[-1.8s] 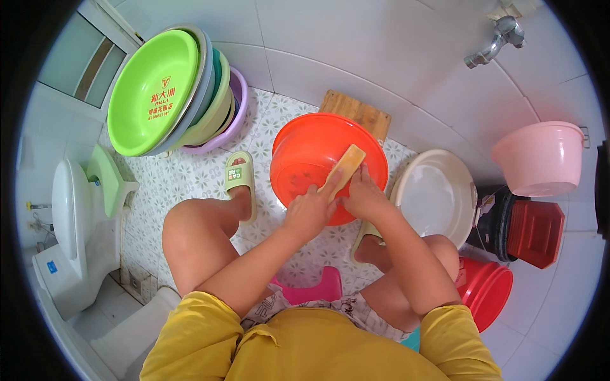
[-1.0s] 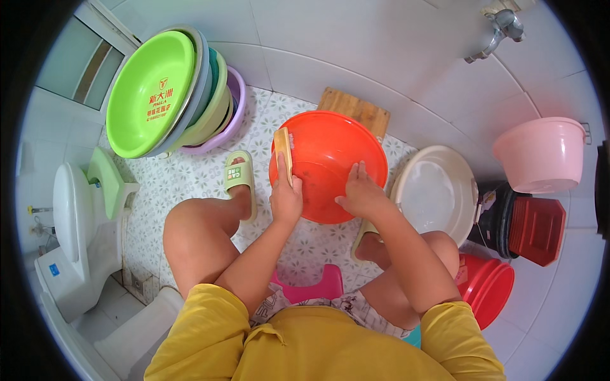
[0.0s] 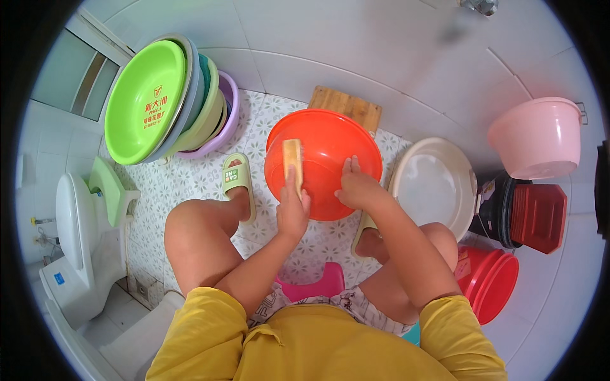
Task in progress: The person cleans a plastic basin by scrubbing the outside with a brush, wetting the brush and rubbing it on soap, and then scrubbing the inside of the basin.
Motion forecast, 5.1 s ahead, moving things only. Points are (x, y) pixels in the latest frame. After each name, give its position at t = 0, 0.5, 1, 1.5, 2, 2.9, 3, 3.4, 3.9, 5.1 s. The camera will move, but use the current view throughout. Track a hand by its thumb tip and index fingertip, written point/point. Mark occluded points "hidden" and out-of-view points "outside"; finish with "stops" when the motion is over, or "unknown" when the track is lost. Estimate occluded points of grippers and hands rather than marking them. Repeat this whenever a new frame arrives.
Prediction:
wooden scrub brush: (294, 167) (279, 164) (298, 152) (325, 156) (295, 145) (327, 144) (306, 135) (332, 139) (320, 138) (263, 176)
left hand: (305, 193)/(289, 167) (294, 185)/(275, 163) (305, 175)/(294, 148) (324, 175)/(320, 152) (298, 163)/(293, 143) (327, 162)/(326, 143) (307, 150)/(302, 132) (329, 154)/(327, 136) (318, 146)/(315, 129) (275, 185)/(260, 171)

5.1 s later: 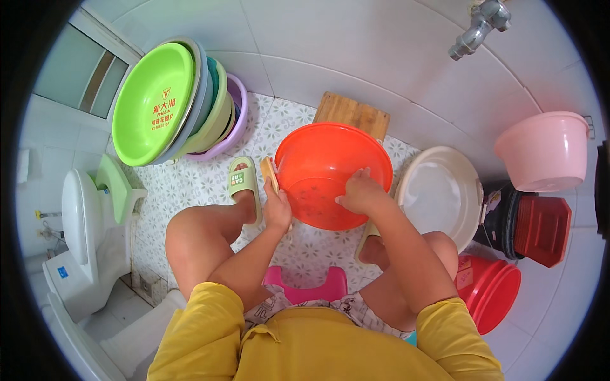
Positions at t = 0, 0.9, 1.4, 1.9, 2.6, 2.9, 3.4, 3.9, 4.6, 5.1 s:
orange plastic basin: (332, 175) (329, 183) (358, 253) (352, 295) (346, 138) stops
wooden scrub brush: (271, 181) (374, 164) (416, 155) (464, 184) (374, 173) (362, 171) (465, 209) (405, 216) (451, 181) (400, 117)
left hand: (282, 190)/(267, 175) (320, 138)/(313, 131) (342, 267)/(343, 252) (326, 324)/(336, 310) (310, 204)/(319, 195) (323, 211)/(337, 196) (372, 237)/(391, 222) (409, 228)/(422, 225) (376, 228)/(389, 220) (345, 104)/(362, 70)
right hand: (339, 200)/(358, 174) (370, 145)/(374, 142) (426, 133)/(418, 130) (478, 166)/(468, 158) (367, 168)/(368, 158) (360, 168)/(369, 153) (466, 221)/(464, 193) (409, 216)/(416, 212) (449, 200)/(449, 199) (403, 150)/(418, 134)

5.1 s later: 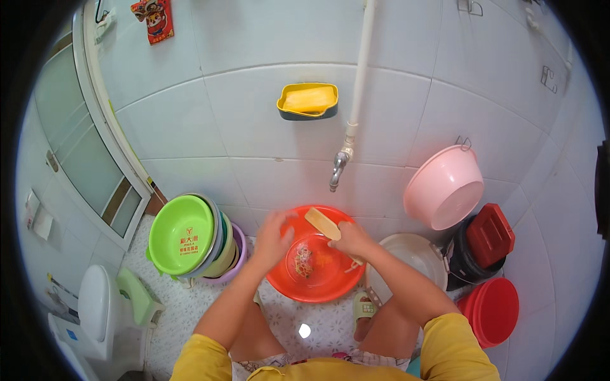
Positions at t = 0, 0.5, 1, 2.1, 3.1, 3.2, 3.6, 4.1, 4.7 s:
wooden scrub brush: (327, 227) (321, 104) (324, 97) (329, 155) (328, 283) (325, 284) stops
left hand: (291, 227)/(294, 212) (292, 112)/(281, 96) (297, 115)/(288, 104) (286, 141)/(280, 128) (295, 289)/(296, 286) (292, 286)/(293, 281) (288, 283)/(284, 283) (291, 285)/(289, 293) (290, 280)/(293, 290)
right hand: (333, 242)/(342, 232) (329, 121)/(332, 101) (328, 112)/(335, 107) (333, 153)/(323, 144) (326, 282)/(323, 282) (323, 284)/(324, 277) (321, 292)/(330, 274) (321, 296)/(329, 275) (318, 290)/(326, 269)

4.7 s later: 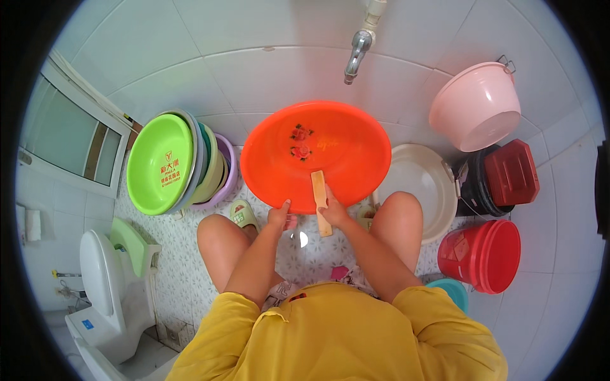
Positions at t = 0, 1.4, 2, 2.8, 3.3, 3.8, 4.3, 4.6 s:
orange plastic basin: (315, 156) (296, 155) (301, 163) (306, 147) (299, 162) (299, 154) (293, 158) (290, 160)
wooden scrub brush: (321, 203) (295, 196) (294, 198) (310, 208) (294, 209) (314, 211) (301, 211) (282, 205)
left hand: (285, 198)/(290, 208) (293, 201)/(285, 201) (290, 206)/(282, 207) (307, 226)/(297, 212) (293, 224)/(281, 202) (312, 223)/(302, 202) (301, 226)/(295, 202) (288, 223)/(277, 198)
right hand: (318, 208)/(326, 182) (320, 218)/(319, 201) (320, 206)/(324, 206) (329, 196)/(330, 196) (324, 201)/(331, 198) (322, 198)/(329, 195) stops

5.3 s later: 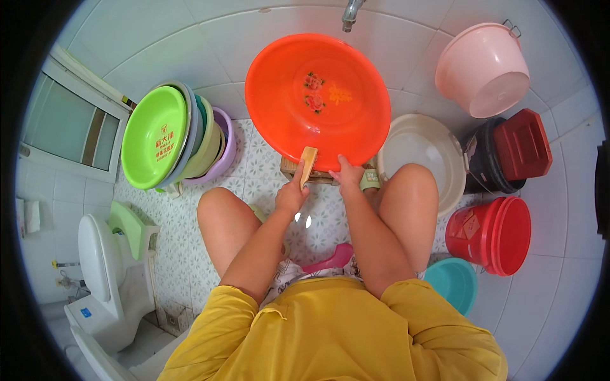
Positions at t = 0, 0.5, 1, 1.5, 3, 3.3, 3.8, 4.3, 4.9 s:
orange plastic basin: (317, 102) (320, 111) (300, 108) (302, 108) (302, 108) (305, 108) (302, 108) (302, 121) (311, 109)
wooden scrub brush: (306, 167) (314, 173) (301, 164) (297, 162) (295, 154) (309, 160) (298, 154) (309, 165) (312, 154)
left hand: (305, 191)/(300, 160) (312, 195)/(308, 165) (302, 176)/(292, 157) (302, 179)/(292, 157) (301, 164)/(291, 145) (311, 168)/(304, 149) (302, 165)/(293, 146) (311, 178)/(302, 157) (315, 168)/(308, 147)
right hand: (339, 154)/(343, 154) (333, 161)/(338, 163) (330, 156)/(334, 155) (327, 157)/(332, 157) (328, 158)/(331, 162) (327, 158)/(331, 163) (327, 157)/(331, 161) (329, 167)/(333, 171) (325, 163)/(329, 168)

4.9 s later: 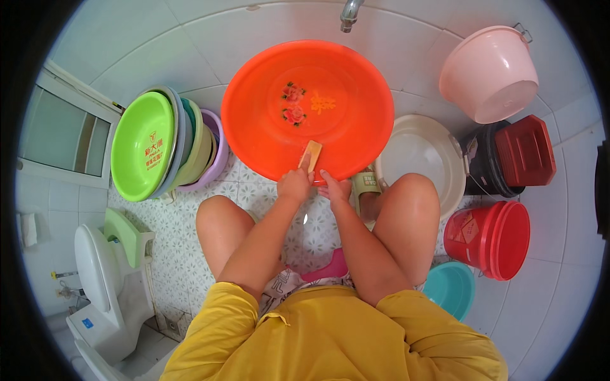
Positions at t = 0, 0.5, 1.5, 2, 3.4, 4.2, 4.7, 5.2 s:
orange plastic basin: (307, 111) (294, 106) (298, 103) (302, 103) (298, 104) (280, 112) (292, 107) (286, 110)
wooden scrub brush: (309, 160) (285, 154) (286, 153) (309, 155) (275, 149) (280, 159) (295, 159) (309, 157)
left hand: (312, 175)/(304, 153) (293, 171)/(278, 144) (287, 177)/(283, 158) (307, 177)/(302, 163) (281, 173)/(275, 155) (287, 180)/(274, 161) (289, 181)/(283, 163) (299, 174)/(295, 159)
right hand: (322, 169)/(326, 174) (317, 164)/(325, 160) (318, 161)/(324, 158) (319, 161)/(326, 157) stops

